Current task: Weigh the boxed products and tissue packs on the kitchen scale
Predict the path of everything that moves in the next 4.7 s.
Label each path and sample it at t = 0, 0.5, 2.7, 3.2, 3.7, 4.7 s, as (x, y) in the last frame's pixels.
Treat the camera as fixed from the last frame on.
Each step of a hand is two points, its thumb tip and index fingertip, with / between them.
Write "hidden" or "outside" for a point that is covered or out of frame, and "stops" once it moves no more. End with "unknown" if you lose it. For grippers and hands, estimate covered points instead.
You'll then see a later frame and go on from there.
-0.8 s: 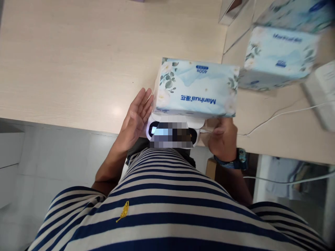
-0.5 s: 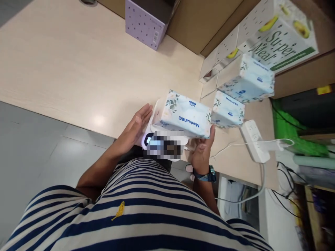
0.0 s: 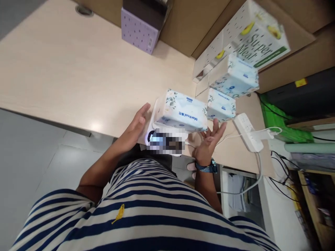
light blue Manhua tissue pack: (182, 112) (177, 113) (145, 44) stops
light blue Manhua tissue pack: (237, 75) (237, 75) (256, 56) (180, 112) stops
left hand: (139, 120)/(147, 106) (162, 120)/(156, 89) (245, 21)/(242, 30) (129, 99)/(139, 88) (129, 100)/(139, 88) (145, 108)/(160, 113)
right hand: (209, 141)/(225, 122) (218, 123)/(195, 108) unknown

